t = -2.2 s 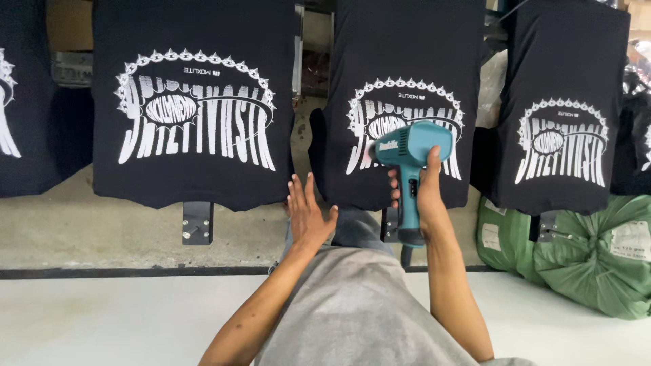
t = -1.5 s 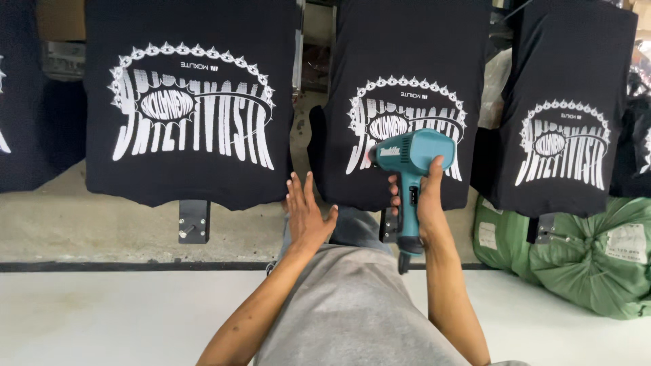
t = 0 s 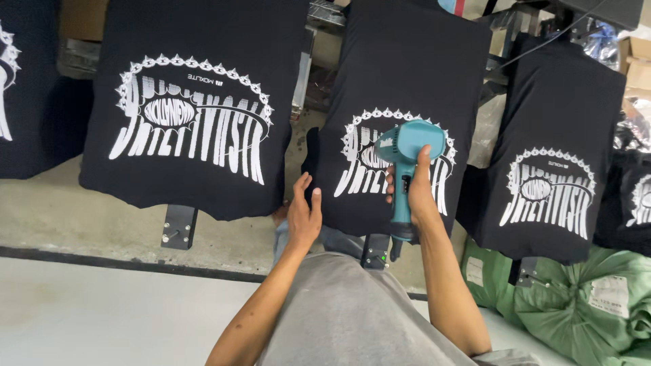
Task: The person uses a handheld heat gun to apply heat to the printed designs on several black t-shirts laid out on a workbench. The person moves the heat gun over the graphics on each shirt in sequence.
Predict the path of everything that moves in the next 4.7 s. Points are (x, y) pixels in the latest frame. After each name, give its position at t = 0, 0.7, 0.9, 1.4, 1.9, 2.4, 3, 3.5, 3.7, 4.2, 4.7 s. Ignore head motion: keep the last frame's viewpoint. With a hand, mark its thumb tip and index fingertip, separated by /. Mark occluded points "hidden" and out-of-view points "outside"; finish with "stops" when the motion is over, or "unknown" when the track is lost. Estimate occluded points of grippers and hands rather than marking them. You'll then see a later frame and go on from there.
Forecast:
teal heat gun: (408, 159) (401, 194) (402, 202) (406, 198) (410, 169) (419, 142) (416, 168) (410, 193) (408, 201) (416, 206) (423, 177)
left hand: (317, 196)/(308, 180) (305, 204)/(289, 183) (309, 203)/(291, 181) (311, 204)/(289, 184) (306, 203)/(285, 184) (285, 221)/(264, 201) (300, 213)/(281, 191) (303, 222)/(285, 198) (301, 223)/(284, 200) (297, 223)/(277, 199) (307, 211)/(285, 189)
right hand: (432, 152)/(386, 177) (428, 189)/(382, 211) (430, 199)/(379, 218) (436, 197)/(384, 213) (442, 166)/(390, 184) (451, 140)/(397, 158) (451, 164)/(396, 185) (439, 192)/(391, 212) (435, 200)/(388, 219) (444, 204)/(396, 220) (450, 175)/(401, 193)

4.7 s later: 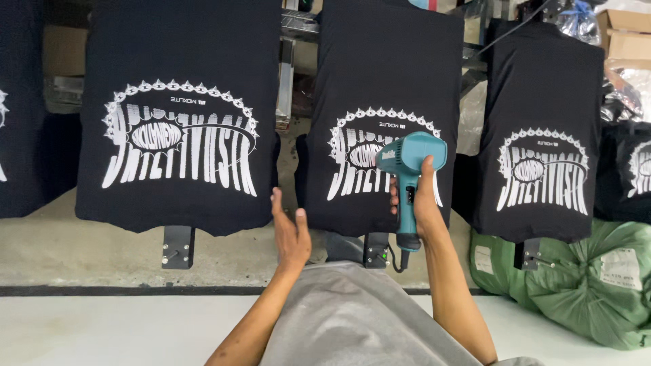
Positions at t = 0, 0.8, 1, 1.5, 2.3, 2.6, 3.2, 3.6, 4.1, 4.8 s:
teal heat gun: (410, 169) (411, 140) (413, 143) (413, 165) (420, 157) (418, 148) (415, 171) (413, 190) (416, 199) (418, 162)
left hand: (300, 215)/(277, 196) (306, 202)/(281, 187) (307, 201)/(282, 187) (308, 206)/(282, 189) (306, 222)/(279, 207) (313, 223)/(284, 208) (323, 224)/(297, 205) (310, 230)/(285, 209) (311, 229)/(287, 212) (322, 231)/(310, 208)
right hand: (435, 163)/(391, 187) (444, 136)/(391, 155) (446, 136)/(395, 161) (447, 154)/(396, 184) (453, 144)/(403, 172) (446, 137)/(402, 166) (442, 163)/(396, 187) (452, 183)/(395, 208) (455, 194)/(400, 215) (451, 156)/(400, 180)

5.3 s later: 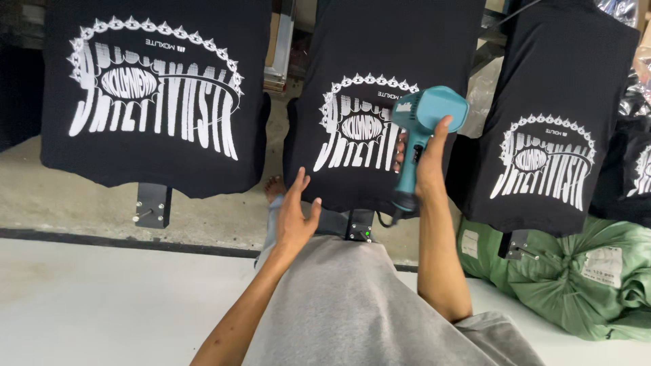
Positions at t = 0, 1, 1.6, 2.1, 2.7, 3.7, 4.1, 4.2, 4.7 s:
teal heat gun: (421, 127) (412, 148) (410, 174) (413, 182) (409, 176) (432, 124) (440, 125) (441, 124) (433, 143)
left hand: (319, 208)/(304, 174) (318, 215)/(303, 178) (319, 215)/(305, 177) (322, 211)/(304, 172) (320, 203)/(297, 166) (323, 203)/(303, 170) (331, 220)/(327, 186) (334, 227)/(334, 195) (305, 219)/(308, 216)
right hand: (452, 125)/(397, 142) (446, 148)/(393, 166) (444, 171)/(389, 191) (444, 181)/(392, 198) (449, 172)/(389, 193) (466, 120)/(409, 141) (472, 119)/(415, 141) (470, 121)/(417, 142) (467, 139)/(411, 160)

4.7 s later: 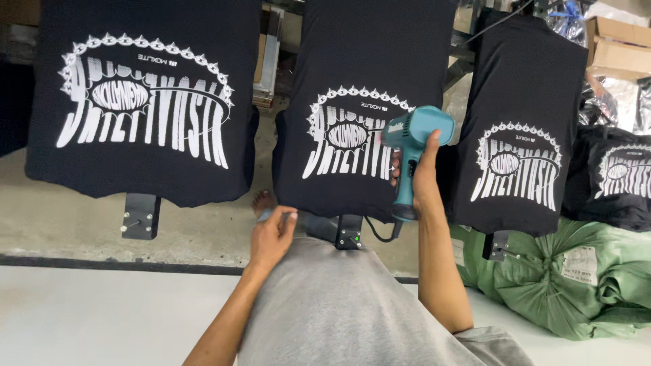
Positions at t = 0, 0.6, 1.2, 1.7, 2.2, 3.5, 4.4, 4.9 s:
teal heat gun: (413, 143) (412, 170) (409, 182) (411, 187) (414, 166) (443, 137) (430, 160) (426, 172)
left hand: (295, 223)/(297, 221) (305, 222)/(299, 198) (305, 224)/(291, 191) stops
right hand: (443, 138)/(394, 161) (448, 166)/(391, 186) (446, 181)/(391, 196) (442, 186)/(391, 200) (450, 164)/(393, 182) (472, 139)/(420, 151) (462, 160)/(410, 176) (456, 171)/(407, 189)

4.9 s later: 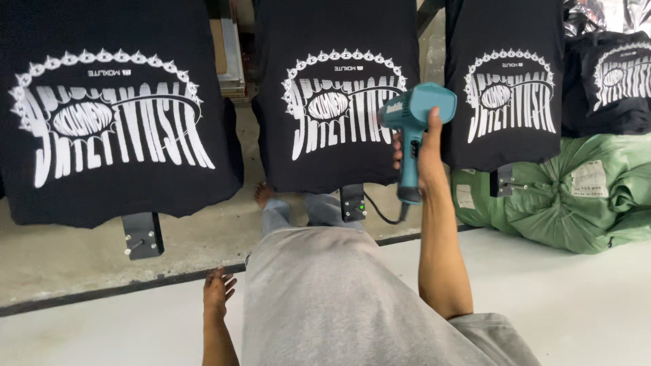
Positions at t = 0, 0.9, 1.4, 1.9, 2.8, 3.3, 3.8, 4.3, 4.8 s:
teal heat gun: (413, 123) (415, 139) (415, 140) (410, 117) (425, 81) (445, 74) (441, 86) (441, 94) (433, 120)
left hand: (221, 273)/(222, 275) (206, 275)/(226, 275) (207, 275)/(227, 275) (207, 276)/(226, 276) (241, 210)/(215, 204) (322, 171)/(299, 151) (322, 176)/(301, 155) (325, 181)/(306, 158) (324, 190)/(309, 164)
right hand: (443, 114)/(397, 145) (451, 133)/(398, 162) (450, 134)/(397, 161) (445, 108)/(394, 141) (442, 71)/(408, 108) (471, 65)/(420, 97) (471, 77)/(417, 109) (470, 84)/(416, 118) (462, 110)/(412, 143)

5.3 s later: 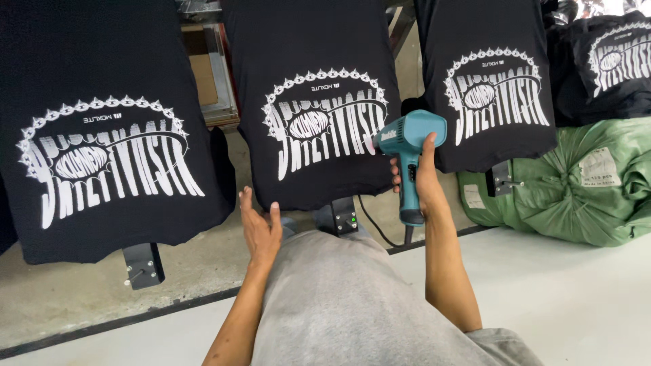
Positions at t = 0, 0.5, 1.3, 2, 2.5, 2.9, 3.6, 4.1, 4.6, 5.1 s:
teal heat gun: (409, 147) (409, 151) (397, 118) (401, 77) (405, 83) (409, 94) (412, 118) (416, 139) (422, 151) (439, 155)
left hand: (277, 210)/(250, 194) (295, 213)/(267, 192) (292, 212)/(267, 190) (241, 242)/(236, 233) (233, 241)/(238, 234) (232, 247)/(241, 240) (234, 241)/(244, 237) (270, 216)/(254, 200) (304, 209)/(284, 184) (303, 208)/(278, 182)
right hand: (438, 138)/(392, 169) (437, 142)/(391, 172) (425, 107)/(383, 142) (427, 64)/(388, 103) (434, 73)/(388, 108) (435, 80)/(395, 118) (440, 106)/(398, 143) (444, 127)/(402, 160) (450, 143)/(404, 172) (467, 149)/(416, 174)

